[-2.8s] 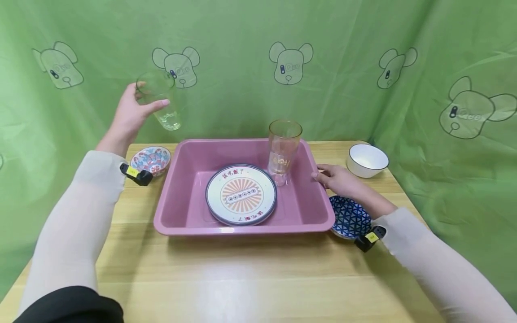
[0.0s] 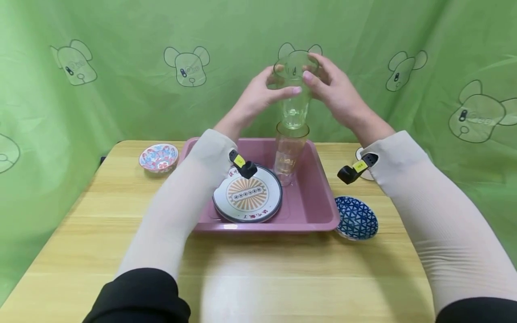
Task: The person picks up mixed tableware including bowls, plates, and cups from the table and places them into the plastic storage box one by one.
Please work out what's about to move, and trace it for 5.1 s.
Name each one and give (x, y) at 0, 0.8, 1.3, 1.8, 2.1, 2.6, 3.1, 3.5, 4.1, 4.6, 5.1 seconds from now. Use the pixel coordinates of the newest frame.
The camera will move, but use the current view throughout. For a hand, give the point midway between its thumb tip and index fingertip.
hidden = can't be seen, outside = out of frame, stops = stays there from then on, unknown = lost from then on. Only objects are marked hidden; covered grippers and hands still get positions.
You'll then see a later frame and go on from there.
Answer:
green transparent cup: hidden (296, 111) (294, 119) (294, 127) stops

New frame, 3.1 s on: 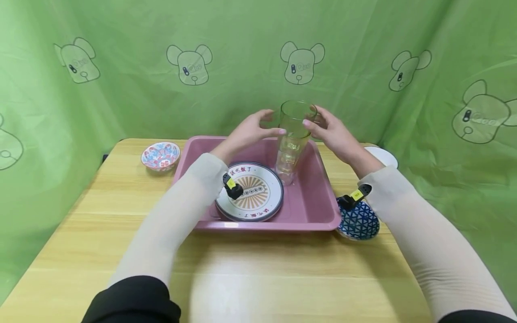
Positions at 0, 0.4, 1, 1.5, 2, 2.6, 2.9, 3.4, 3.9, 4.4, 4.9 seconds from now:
left hand: (291, 120) (276, 125) (242, 129) (211, 135) (191, 152) (198, 166) stops

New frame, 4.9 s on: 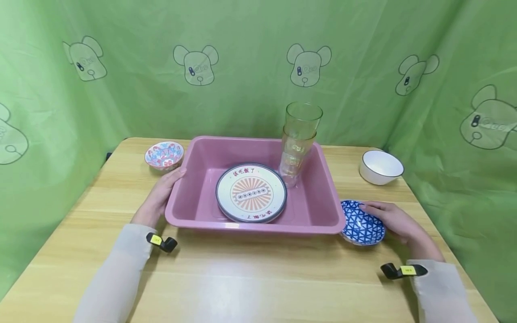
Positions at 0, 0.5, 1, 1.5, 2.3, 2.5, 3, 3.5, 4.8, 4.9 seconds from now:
blue geometric patterned bowl: (362, 223) (361, 223) (360, 218) (364, 206) (366, 183) (359, 180) (341, 174) (319, 177) (311, 180) (310, 180)
left hand: (202, 169) (202, 169) (202, 169) (203, 168) (199, 157) (207, 150) (253, 151) (287, 168) (286, 214) (282, 214)
right hand: (372, 205) (374, 207) (376, 205) (382, 197) (387, 178) (380, 174) (360, 165) (339, 167) (333, 169) (332, 170)

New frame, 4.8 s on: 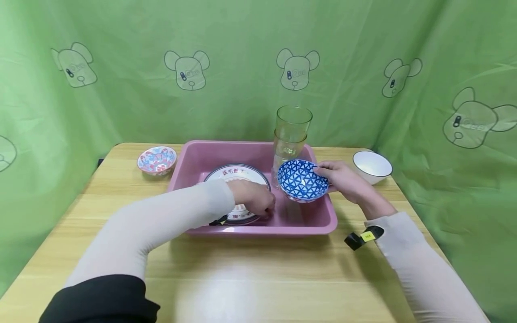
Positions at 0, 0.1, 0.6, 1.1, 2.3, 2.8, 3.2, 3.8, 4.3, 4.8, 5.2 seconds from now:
blue geometric patterned bowl: (303, 181) (302, 181) (296, 185) (289, 188) (283, 195) (284, 201) stops
left hand: (279, 216) (276, 215) (280, 195) (278, 178) unknown
right hand: (324, 170) (323, 171) (318, 174) (309, 176) (309, 184) (311, 190) (310, 186) (306, 179) (313, 169) (331, 162) (331, 168)

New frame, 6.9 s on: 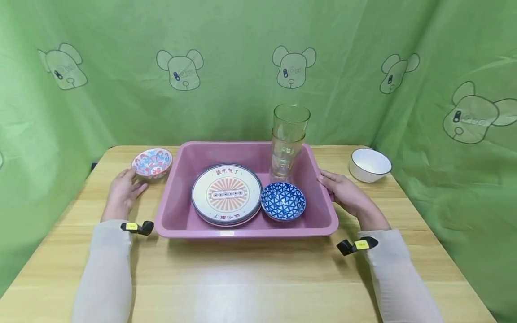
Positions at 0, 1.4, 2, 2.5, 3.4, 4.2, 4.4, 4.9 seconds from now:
pink and blue floral bowl: (152, 163) (146, 164) (140, 161) (137, 151) (166, 142) (214, 145) (227, 151) (246, 160)
left hand: (148, 167) (148, 168) (144, 165) (141, 155) (168, 143) (211, 142) (224, 146) (244, 151)
right hand: (328, 174) (327, 174) (326, 175) (327, 175) (328, 174) (324, 152) (316, 148) (298, 151)

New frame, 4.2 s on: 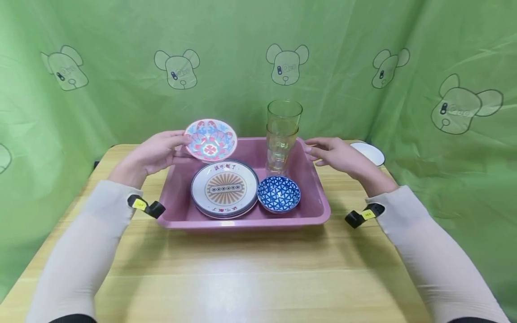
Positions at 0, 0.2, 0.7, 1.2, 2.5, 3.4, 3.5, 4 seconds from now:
pink and blue floral bowl: (210, 140) (222, 145) (241, 155) (259, 166) (275, 184) (278, 191) stops
left hand: (208, 138) (220, 142) (239, 147) (257, 160) (267, 183) (271, 188) (271, 189) (267, 189)
right hand: (317, 146) (309, 142) (292, 145) (284, 159) (301, 178) (306, 185) stops

